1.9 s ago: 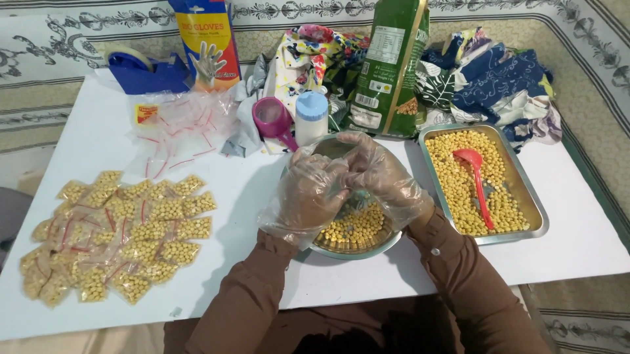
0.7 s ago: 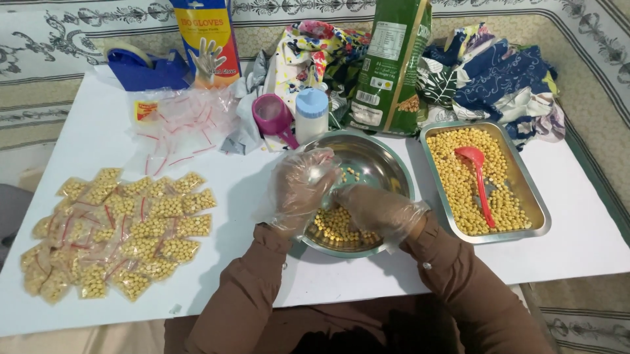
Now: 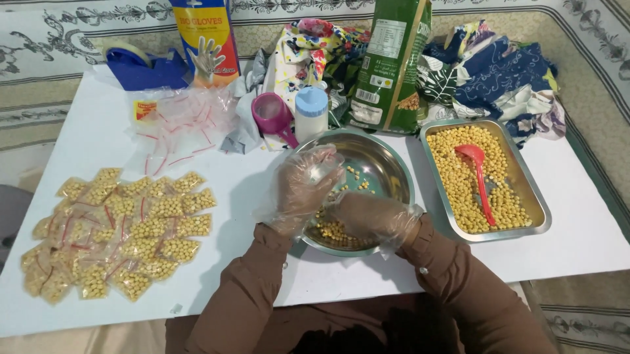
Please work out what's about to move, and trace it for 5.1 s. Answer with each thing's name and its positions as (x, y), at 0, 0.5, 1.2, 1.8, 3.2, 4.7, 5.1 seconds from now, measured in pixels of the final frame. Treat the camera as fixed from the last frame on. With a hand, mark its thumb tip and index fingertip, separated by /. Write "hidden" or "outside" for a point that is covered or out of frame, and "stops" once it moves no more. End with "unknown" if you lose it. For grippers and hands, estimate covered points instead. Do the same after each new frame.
small clear zip bag with red seal: (323, 167) (338, 178) (336, 178) (334, 174) (325, 162) (338, 173) (319, 162)
left hand: (340, 171)/(329, 146) (346, 187)/(342, 160) (352, 181)/(341, 173) (343, 178)/(337, 168) (340, 164)/(326, 131) (343, 177)/(335, 140) (325, 162)/(303, 127)
right hand: (352, 222)/(329, 213) (357, 175)/(349, 167) (346, 180)/(339, 164) (348, 164)/(342, 150) (362, 215)/(342, 209) (354, 165)/(343, 152) (339, 225)/(325, 194)

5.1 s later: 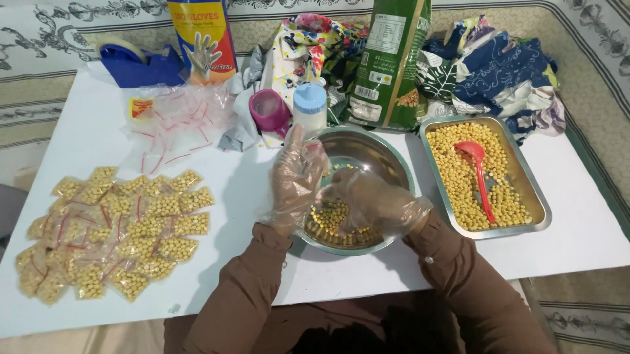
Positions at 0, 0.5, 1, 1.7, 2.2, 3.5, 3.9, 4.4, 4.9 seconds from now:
small clear zip bag with red seal: (317, 160) (319, 164) (323, 167) (340, 178) (340, 179) (343, 178) (339, 172) (322, 160) (322, 162)
left hand: (323, 160)/(300, 125) (325, 160)/(303, 127) (338, 168)/(315, 129) (335, 188)/(338, 144) (339, 183)/(337, 150) (343, 194)/(343, 146) (341, 177)/(342, 167) (340, 156)/(331, 145) (340, 156)/(330, 146)
right hand: (337, 224)/(323, 193) (365, 217)/(347, 193) (374, 214)/(352, 207) (341, 181)/(336, 169) (348, 182)/(335, 171) (354, 160)/(351, 153) (344, 160)/(343, 155) (373, 215)/(346, 203) (342, 228)/(326, 204)

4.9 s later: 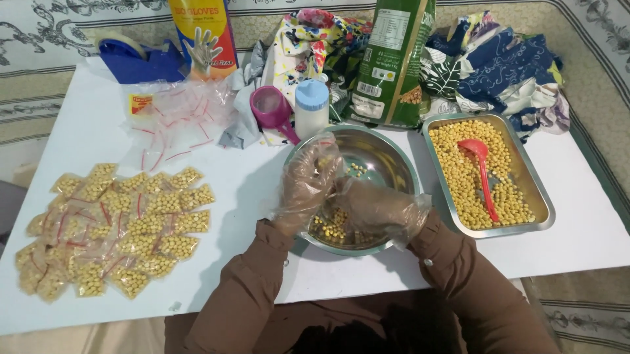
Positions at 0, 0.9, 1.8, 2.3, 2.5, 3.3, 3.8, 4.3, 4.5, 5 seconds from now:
small clear zip bag with red seal: (324, 159) (334, 177) (339, 177) (339, 178) (337, 177) (320, 158) (321, 156) (327, 161) (334, 171) (338, 180)
left hand: (341, 153)/(332, 143) (347, 173)/(344, 167) (342, 185)/(339, 176) (343, 183)/(343, 173) (343, 183)/(342, 173) (332, 155)/(325, 130) (336, 155)/(328, 133) (343, 162)/(338, 148) (349, 173)/(344, 162) (350, 182)/(348, 174)
right hand: (344, 226)/(328, 201) (372, 182)/(356, 160) (345, 176)/(336, 159) (351, 167)/(337, 157) (347, 176)/(338, 157) (330, 227)/(333, 200) (359, 215)/(348, 190) (356, 203)/(354, 200) (362, 175)/(356, 167) (341, 179)/(337, 170)

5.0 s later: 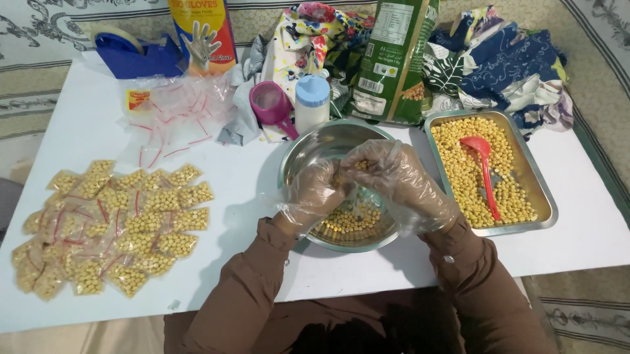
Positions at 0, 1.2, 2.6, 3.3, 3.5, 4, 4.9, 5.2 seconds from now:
small clear zip bag with red seal: (340, 179) (333, 164) (339, 174) (340, 176) (340, 175) (337, 170) (341, 163) (344, 166)
left hand: (351, 181)/(349, 173) (345, 171)/(342, 155) (354, 173)/(347, 168) (358, 178)/(349, 166) (361, 178)/(347, 172) (350, 171)/(347, 166) (352, 161)/(345, 155) (343, 159)/(336, 155)
right hand: (343, 179)/(339, 169) (351, 171)/(336, 161) (349, 171)/(342, 159) (350, 176)/(336, 163) (354, 167)/(340, 159) (345, 162)/(345, 150) (353, 157)/(350, 146) (355, 154)/(347, 147)

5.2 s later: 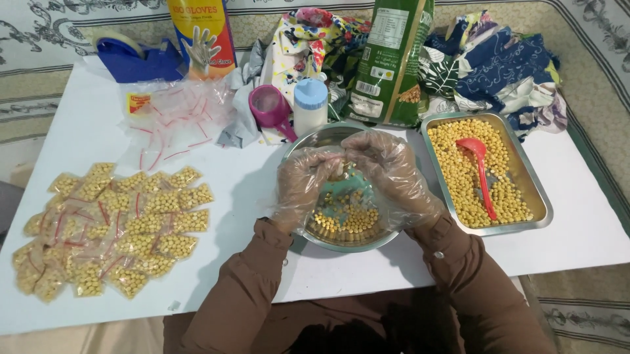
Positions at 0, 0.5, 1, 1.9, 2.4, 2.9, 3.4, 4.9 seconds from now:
small clear zip bag with red seal: (341, 167) (339, 168) (338, 172) (308, 184) (189, 244) (87, 261) hidden hidden
left hand: (339, 160)/(332, 157) (338, 158)/(334, 155) (339, 159)/(338, 159) (296, 178)/(296, 177) (161, 251)/(157, 254) (33, 292)/(18, 282) (72, 276)/(57, 263) (166, 165)/(164, 168)
right hand: (351, 156)/(343, 149) (350, 157)/(347, 165) (342, 161)/(341, 155) (301, 180)/(303, 176) (164, 253)/(162, 248) (58, 268)/(63, 262) (52, 260)/(58, 234) (184, 167)/(164, 152)

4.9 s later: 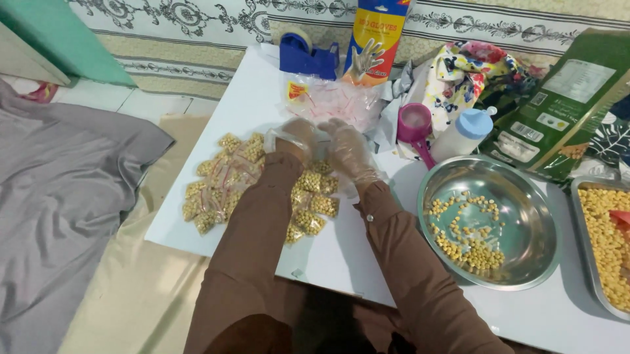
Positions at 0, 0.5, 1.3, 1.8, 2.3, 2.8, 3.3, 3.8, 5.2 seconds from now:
small clear zip bag with red seal: hidden hidden (321, 132) (362, 129) (503, 171) (509, 182) (507, 179) (506, 176) (505, 185)
left hand: (311, 138)/(306, 140) (309, 134)/(306, 136) (310, 129)/(312, 124) (353, 124)/(349, 121) (495, 160)/(490, 161) (502, 198)/(520, 152) (509, 194)/(514, 153) (517, 190)/(514, 151) (508, 173)/(502, 174)
right hand: (332, 144)/(320, 127) (326, 140)/(323, 139) (325, 120)/(325, 123) (380, 128)/(378, 113) (522, 171)/(516, 162) (511, 175)/(512, 171) (511, 178)/(512, 172) (514, 177)/(512, 167) (506, 184)/(513, 166)

